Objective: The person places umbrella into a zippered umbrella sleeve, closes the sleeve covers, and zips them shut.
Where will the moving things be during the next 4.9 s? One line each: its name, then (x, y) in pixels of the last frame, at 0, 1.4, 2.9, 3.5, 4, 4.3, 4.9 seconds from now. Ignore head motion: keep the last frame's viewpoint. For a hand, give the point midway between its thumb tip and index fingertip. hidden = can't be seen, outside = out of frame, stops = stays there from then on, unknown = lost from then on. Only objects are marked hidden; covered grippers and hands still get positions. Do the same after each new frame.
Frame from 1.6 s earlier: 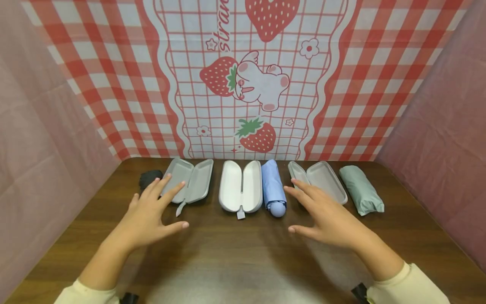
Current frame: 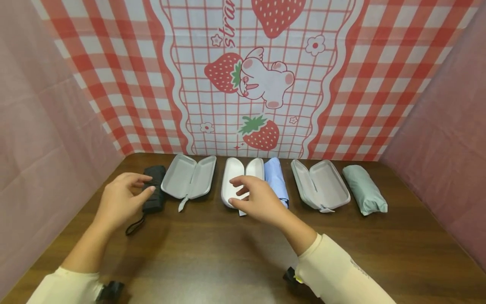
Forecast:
black folded umbrella: (153, 188) (153, 188) (152, 188) (147, 192) (141, 194) (144, 188) (155, 186)
black zippered case with gray lining: (189, 177) (189, 177) (186, 180) (186, 184) (187, 190) stops
left hand: (159, 183) (155, 178) (157, 180) (155, 184) (149, 183) (152, 177) (163, 174)
right hand: (234, 191) (213, 182) (214, 177) (216, 182) (214, 179) stops

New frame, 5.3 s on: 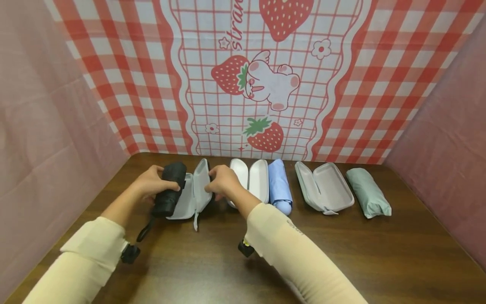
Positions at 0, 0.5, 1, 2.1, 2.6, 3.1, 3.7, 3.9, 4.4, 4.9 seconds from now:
black folded umbrella: (169, 189) (174, 187) (176, 191) (177, 199) stops
left hand: (176, 178) (178, 174) (180, 177) (185, 186) (181, 202) (170, 235) (172, 229) (175, 225) (189, 220) (192, 219)

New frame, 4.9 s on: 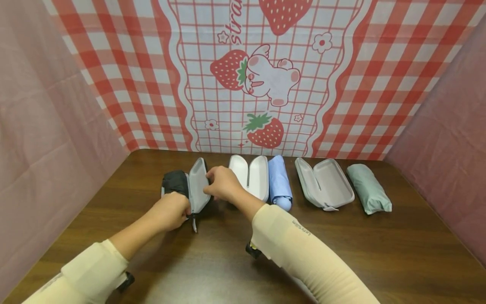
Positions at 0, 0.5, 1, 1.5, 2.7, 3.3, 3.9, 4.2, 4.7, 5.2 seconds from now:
black folded umbrella: (175, 193) (175, 192) (175, 192) (176, 192) (180, 196) (185, 200) (188, 204) (189, 207) hidden hidden
black zippered case with gray lining: (187, 192) (187, 191) (187, 190) (187, 191) (191, 193) (193, 196) (194, 201) (193, 203) stops
left hand: (191, 215) (191, 212) (191, 208) (189, 216) (174, 187) (182, 188) (184, 193) (186, 190) (189, 186) (189, 191)
right hand: (212, 182) (211, 182) (211, 183) (212, 183) (217, 182) (214, 182) (205, 190) (202, 204) (190, 206) (200, 207)

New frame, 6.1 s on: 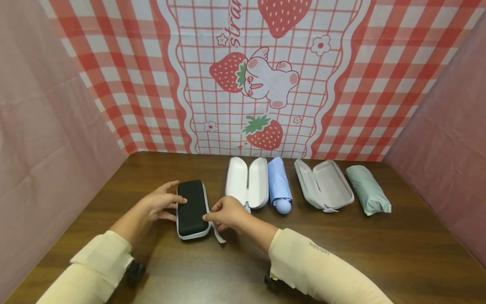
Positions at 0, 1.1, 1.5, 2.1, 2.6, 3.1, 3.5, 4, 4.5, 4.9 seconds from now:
black zippered case with gray lining: (193, 209) (193, 210) (192, 210) (193, 204) (195, 200) (196, 197) (200, 197) (206, 194) (207, 192) (204, 190)
left hand: (189, 192) (191, 191) (188, 189) (184, 187) (184, 183) (185, 181) (190, 179) (190, 184) (220, 192) (225, 195)
right hand: (213, 216) (208, 225) (209, 224) (210, 216) (215, 209) (216, 208) (219, 208) (224, 205) stops

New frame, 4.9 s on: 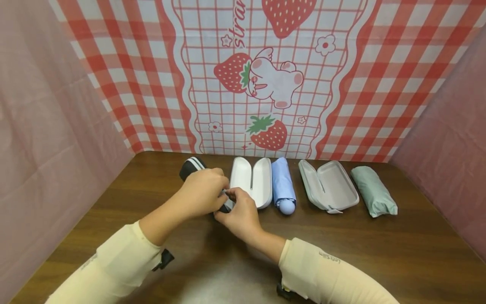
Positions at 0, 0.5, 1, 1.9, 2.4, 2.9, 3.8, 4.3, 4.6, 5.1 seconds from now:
black zippered case with gray lining: (207, 189) (209, 189) (208, 193) (209, 195) (213, 196) (219, 199) (210, 220) (206, 216) stops
left hand: (228, 195) (230, 195) (230, 198) (225, 187) (204, 167) (197, 167) (193, 192) (190, 192) (190, 195) (188, 196)
right hand: (225, 202) (226, 202) (225, 206) (228, 204) (233, 206) (240, 208) (229, 223) (229, 212) (226, 214) (216, 223)

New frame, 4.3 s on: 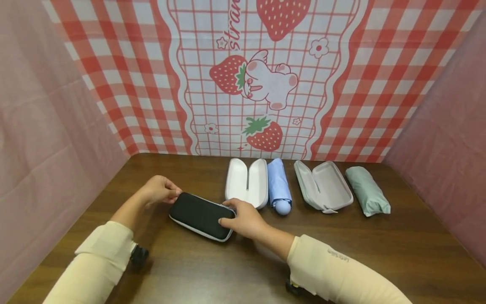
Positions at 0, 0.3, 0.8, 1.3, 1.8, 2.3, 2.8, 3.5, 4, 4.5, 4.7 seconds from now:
left hand: (187, 193) (186, 196) (184, 198) (182, 199) (173, 212) (173, 222) (181, 219) (190, 198) (191, 205) (183, 222) (182, 227)
right hand: (226, 213) (222, 215) (213, 224) (214, 225) (214, 225) (214, 225) (212, 222) (205, 226) (202, 226) (198, 223) (198, 223)

